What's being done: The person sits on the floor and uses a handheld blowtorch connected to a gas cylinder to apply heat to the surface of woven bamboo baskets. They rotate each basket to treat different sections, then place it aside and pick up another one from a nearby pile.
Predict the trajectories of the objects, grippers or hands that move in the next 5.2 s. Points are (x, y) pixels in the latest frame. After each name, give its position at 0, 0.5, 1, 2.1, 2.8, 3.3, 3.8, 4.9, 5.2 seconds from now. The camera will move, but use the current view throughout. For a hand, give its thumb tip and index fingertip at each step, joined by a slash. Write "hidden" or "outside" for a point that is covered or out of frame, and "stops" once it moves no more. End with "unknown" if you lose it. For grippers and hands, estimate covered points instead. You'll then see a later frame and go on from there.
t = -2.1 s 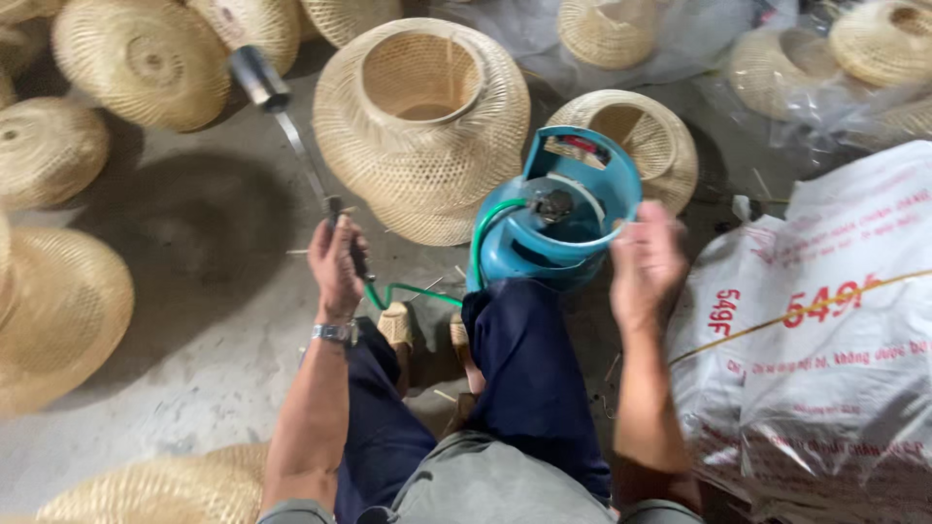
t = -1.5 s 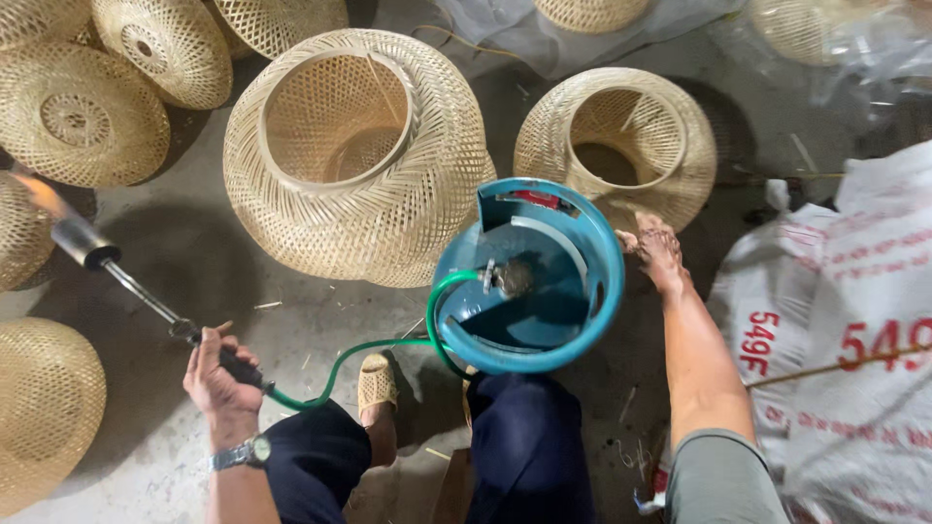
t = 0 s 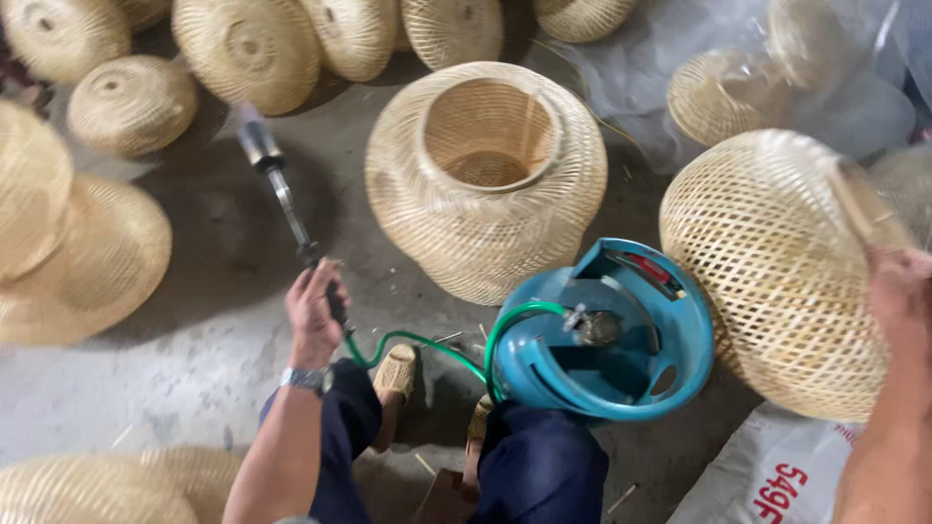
gas blowtorch with green hose: (294, 226) (245, 252) (184, 306) (321, 273) (464, 222) (530, 160) (529, 138) (325, 247) (323, 243)
round woven bamboo basket: (786, 274) hidden hidden (358, 279) (342, 300) (350, 292) (335, 296) (332, 287) (332, 287)
round woven bamboo basket: (485, 167) (485, 167) (485, 167) (485, 167) (485, 167) (485, 167) (485, 167) (495, 154) (506, 141)
left hand: (328, 264)/(330, 266) (288, 298)/(300, 290) (248, 338)/(259, 320) (342, 313)/(356, 306) (434, 308)/(420, 286) (393, 352)/(379, 308) (371, 339)/(359, 307) (341, 270)/(351, 264) (337, 269)/(347, 265)

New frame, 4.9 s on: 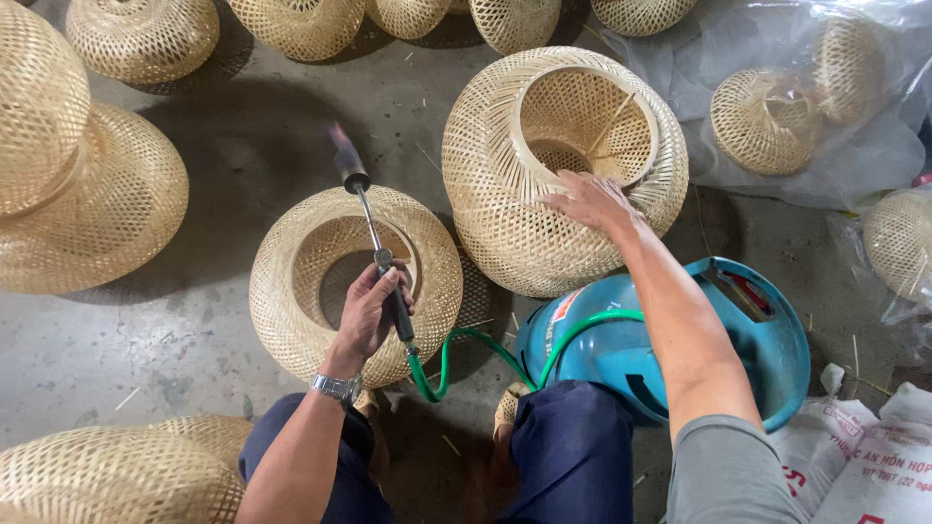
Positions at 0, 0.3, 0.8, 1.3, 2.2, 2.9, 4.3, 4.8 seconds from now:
gas blowtorch with green hose: (376, 245) (372, 239) (347, 232) (343, 230) (344, 239) (376, 224) (386, 220) (367, 221)
round woven bamboo basket: (565, 160) (579, 148) (705, 169) (823, 296) (777, 325) (721, 332) stops
round woven bamboo basket: (542, 262) (542, 262) (542, 262) (542, 262) (542, 262) (542, 262) (661, 129) (885, 267)
left hand: (393, 274)/(402, 267) (386, 269)/(394, 264) (355, 257)/(367, 251) (341, 258)/(351, 256) (339, 270)/(355, 265) (377, 266)/(389, 256) (390, 286)/(395, 264) (377, 277)/(386, 258)
right hand: (546, 201)/(561, 183) (594, 139)/(593, 157) (752, 195)/(746, 205) (813, 307)/(809, 316) (744, 309)/(743, 322) (692, 100)/(706, 116) (738, 64)/(737, 74) outside

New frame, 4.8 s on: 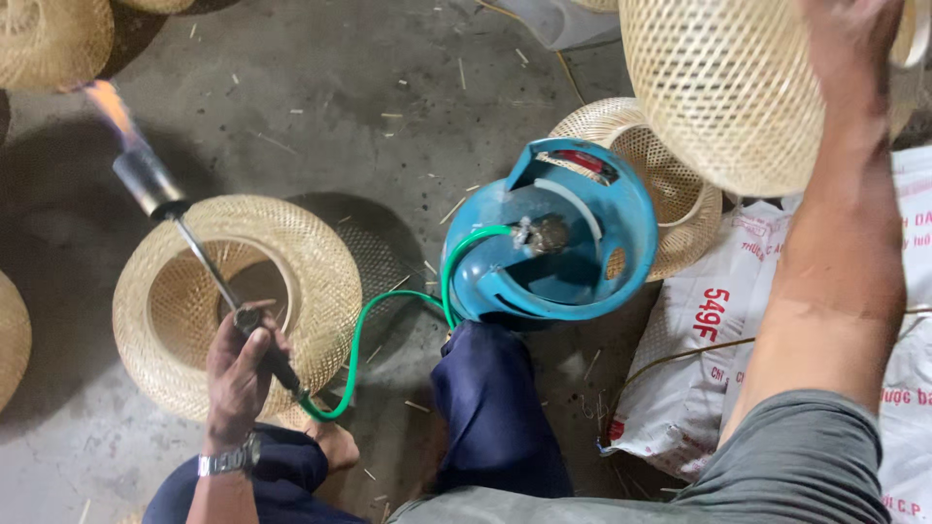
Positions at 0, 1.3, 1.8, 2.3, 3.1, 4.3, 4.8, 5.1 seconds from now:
gas blowtorch with green hose: (216, 279) (239, 282) (237, 295) (330, 250) (328, 279) (362, 259) (362, 258) (366, 250)
round woven bamboo basket: (237, 309) (237, 309) (237, 309) (237, 309) (232, 294) (287, 292) (289, 296) (285, 301)
round woven bamboo basket: (757, 80) (719, 132) (685, 134) stops
left hand: (260, 332)/(264, 305) (285, 337)/(284, 309) (300, 339)/(293, 319) (346, 332)/(316, 305) (262, 331)/(228, 385) (301, 331)/(245, 340) (302, 340)/(251, 348) (289, 332)/(234, 364)
right hand: (786, 11)/(802, 11) (703, 122)/(734, 113) (376, 385)/(376, 319) (353, 320)/(351, 311) (353, 307)/(363, 291) (383, 290)/(398, 286) stops

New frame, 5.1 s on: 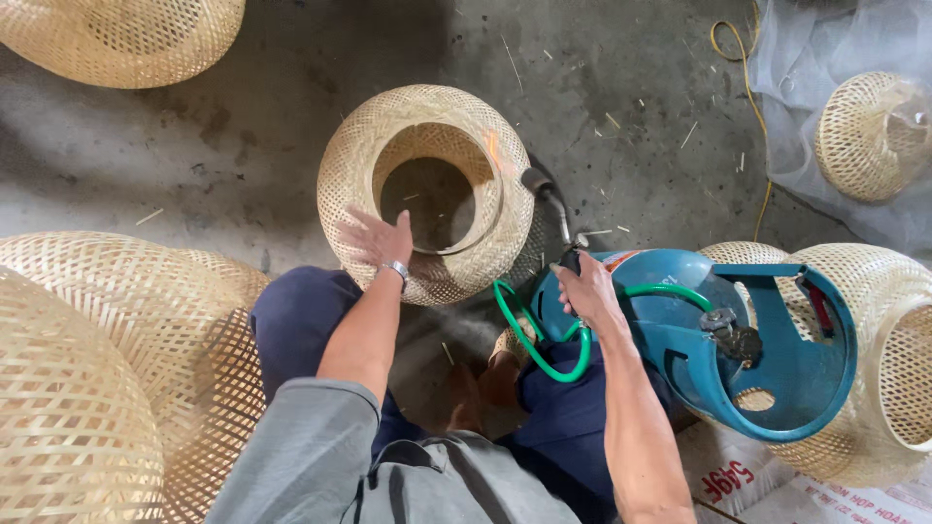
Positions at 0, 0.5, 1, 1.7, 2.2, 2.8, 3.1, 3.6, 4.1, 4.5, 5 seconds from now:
gas blowtorch with green hose: (564, 229) (556, 228) (562, 226) (556, 233) (575, 217) (584, 211) (609, 222) (680, 216) (615, 208) (644, 208) (783, 393)
round woven bamboo basket: (425, 195) (429, 192) (435, 195) (424, 192) (429, 185) (437, 180) (459, 202) (466, 195) (449, 188) (442, 199) (448, 246)
left hand: (403, 220)/(345, 206) (403, 223)/(342, 213) (403, 217)/(343, 201) (400, 220)/(338, 209) (402, 223)/(341, 208) (407, 218)/(346, 198) (404, 213)/(358, 176) (453, 221)/(428, 187) (481, 260)/(470, 214) (461, 264)/(455, 249) (480, 271)/(459, 257)
right hand: (553, 269)/(562, 277) (546, 266)/(555, 274) (553, 267)/(561, 276) (552, 269)/(562, 273) (562, 250)/(573, 261) (578, 246)/(581, 254) (596, 259)/(596, 268) (642, 267)/(644, 262) (591, 222)/(592, 237) (610, 234)/(610, 249) (710, 433)/(718, 413)

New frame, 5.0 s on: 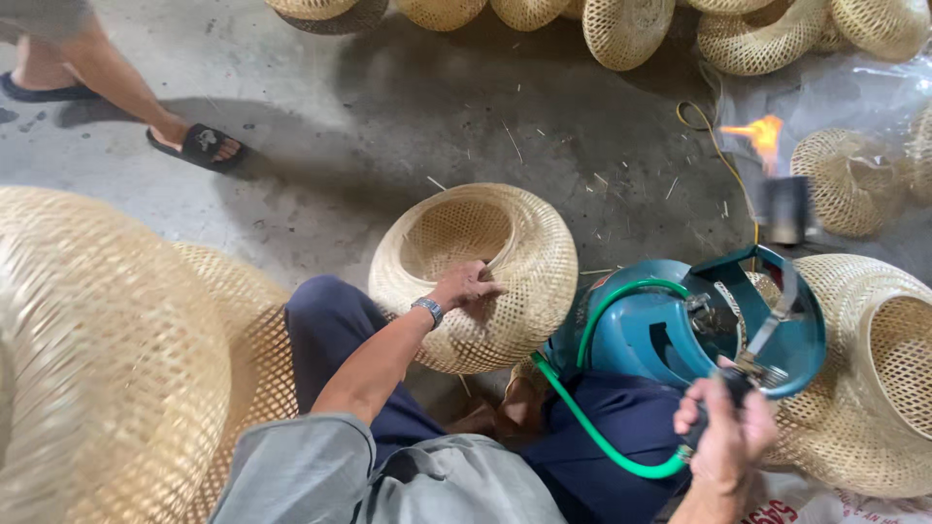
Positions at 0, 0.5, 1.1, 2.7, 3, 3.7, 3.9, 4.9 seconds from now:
gas blowtorch with green hose: (765, 332) outside outside hidden hidden outside outside (637, 373)
round woven bamboo basket: (475, 277) (522, 336) (515, 343) (507, 322) (510, 317) (484, 265) stops
left hand: (503, 292)/(484, 285) (540, 351)/(510, 342) (481, 327)/(491, 335) (469, 277)/(499, 276) (484, 269)/(504, 262) (470, 222)/(498, 231) (468, 220)/(501, 220) (454, 222)/(493, 220)
right hand: (713, 379)/(718, 364) outside outside unknown

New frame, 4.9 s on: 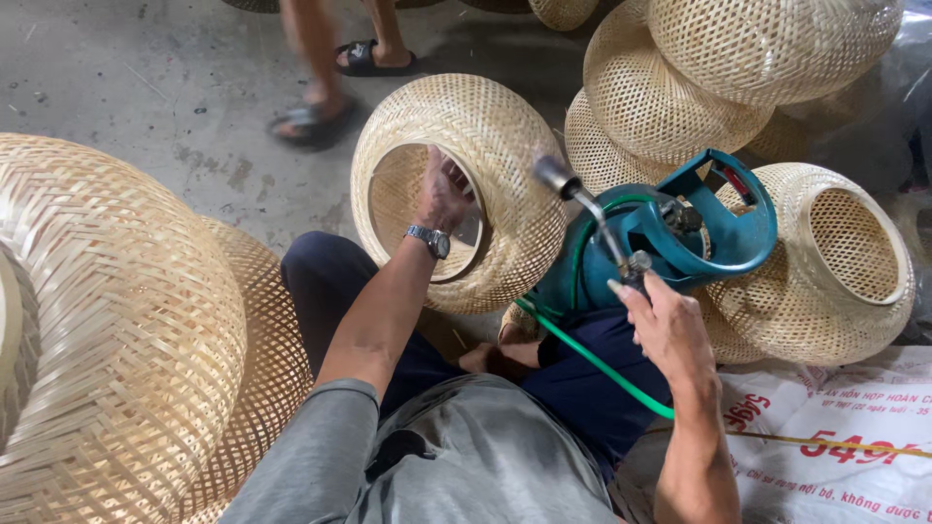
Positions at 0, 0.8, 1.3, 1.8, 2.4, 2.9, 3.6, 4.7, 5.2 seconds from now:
gas blowtorch with green hose: (612, 243) (591, 240) (579, 234) (547, 215) (558, 189) (612, 216) (610, 224) (578, 204) (594, 205)
round woven bamboo basket: (459, 192) (469, 214) (463, 210) (469, 211) (466, 211) (426, 172) (445, 197) (460, 209) (464, 214)
left hand: (429, 146)/(465, 146) (430, 169)/(464, 180) (434, 187)/(463, 183) (453, 192)/(476, 194) (483, 196)/(488, 200) (437, 137)/(446, 129) (410, 142)/(425, 161) (443, 175)/(455, 188) (453, 177)/(459, 190)
right hand: (620, 290)/(624, 290) (599, 288)/(609, 271) (586, 278)/(603, 266) (554, 257)/(580, 257) (567, 232)/(588, 232) (629, 262)/(628, 263) (624, 269)/(621, 271) (587, 238)/(596, 240) (599, 240)/(608, 235)

